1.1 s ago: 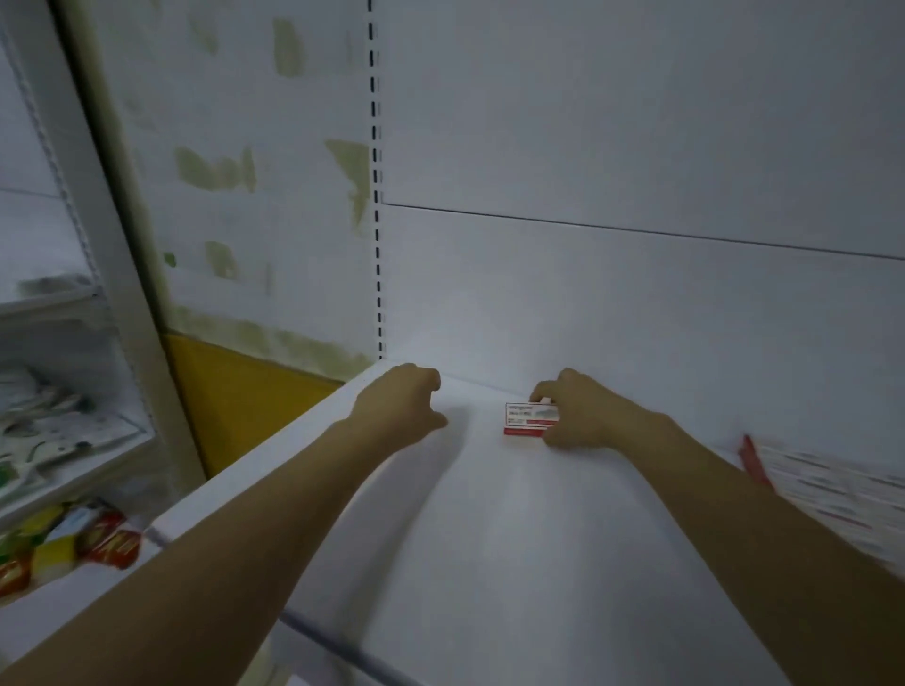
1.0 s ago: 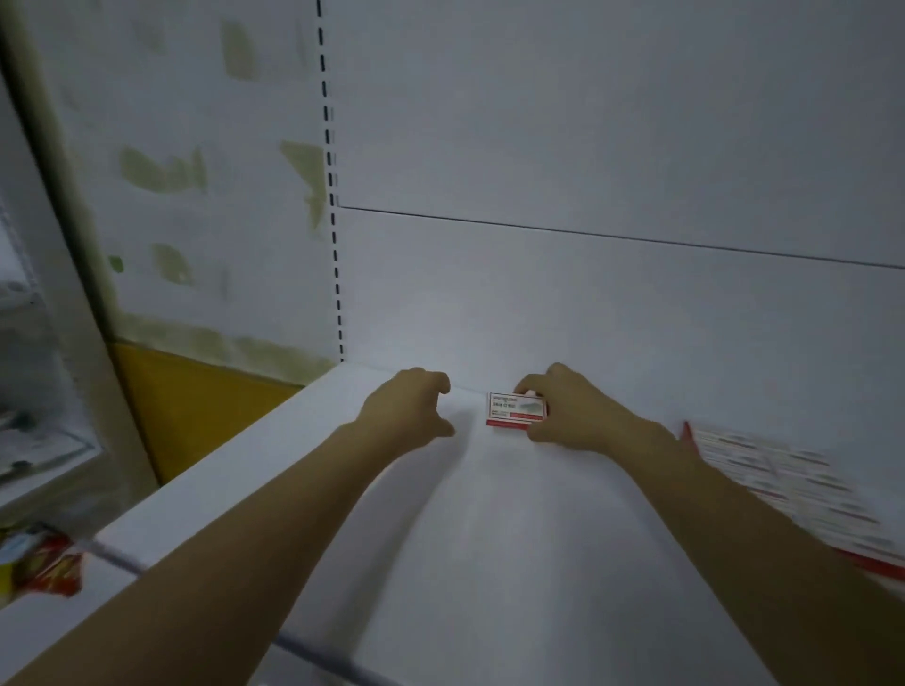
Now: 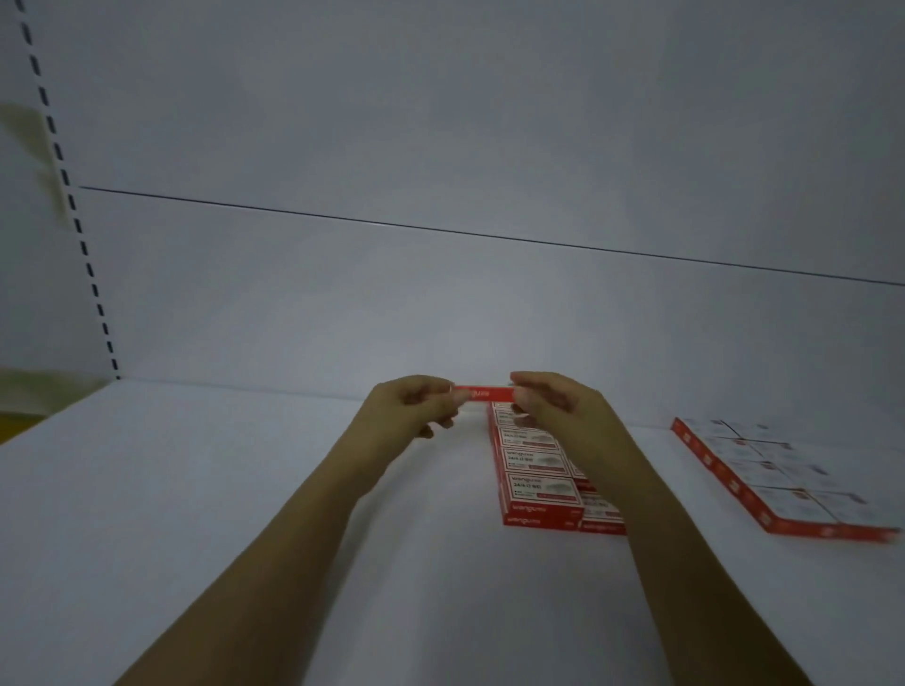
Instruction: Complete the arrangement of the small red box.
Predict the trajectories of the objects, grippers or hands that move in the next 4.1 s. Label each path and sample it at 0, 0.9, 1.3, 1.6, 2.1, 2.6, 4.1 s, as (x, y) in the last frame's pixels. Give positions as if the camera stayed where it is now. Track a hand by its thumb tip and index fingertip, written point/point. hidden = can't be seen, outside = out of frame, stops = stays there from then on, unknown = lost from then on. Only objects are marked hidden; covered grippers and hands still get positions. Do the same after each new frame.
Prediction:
small red and white staple box: (484, 393) (498, 400) (478, 408) (494, 396) (495, 411) (479, 406) (627, 491)
left hand: (463, 391)/(462, 389) (477, 426)/(485, 407) (475, 446)/(490, 416) (481, 418)/(468, 376) (499, 428)/(493, 384) (464, 413)/(453, 390) (578, 510)/(538, 440)
right hand: (515, 390)/(508, 371) (522, 381)/(518, 356) (467, 421)/(462, 375) (502, 411)/(514, 376) (497, 418)/(508, 389) (486, 411)/(498, 385) (644, 514)/(627, 461)

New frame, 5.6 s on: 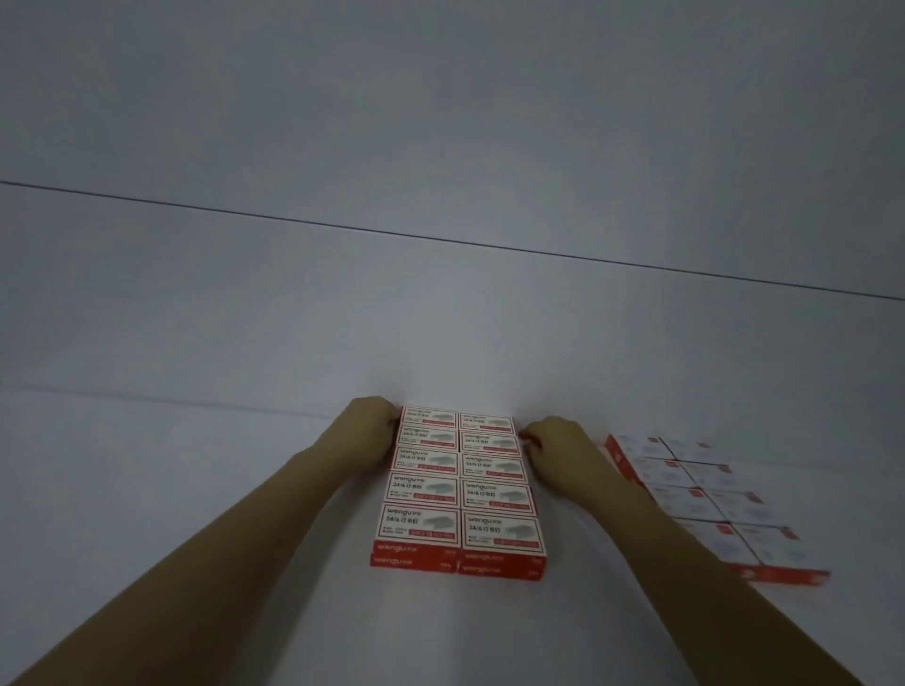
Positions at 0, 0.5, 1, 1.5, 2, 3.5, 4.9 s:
left hand: (400, 419)/(403, 429) (383, 422)/(383, 446) (378, 443)/(377, 457) (388, 461)/(385, 465) (373, 485)/(366, 494) (598, 463)/(593, 471) (622, 495)/(614, 495)
right hand: (525, 436)/(520, 445) (532, 442)/(525, 451) (533, 452)/(524, 457) (528, 473)/(520, 474) (550, 495)/(536, 493) (826, 497)/(795, 487) (777, 519)/(761, 516)

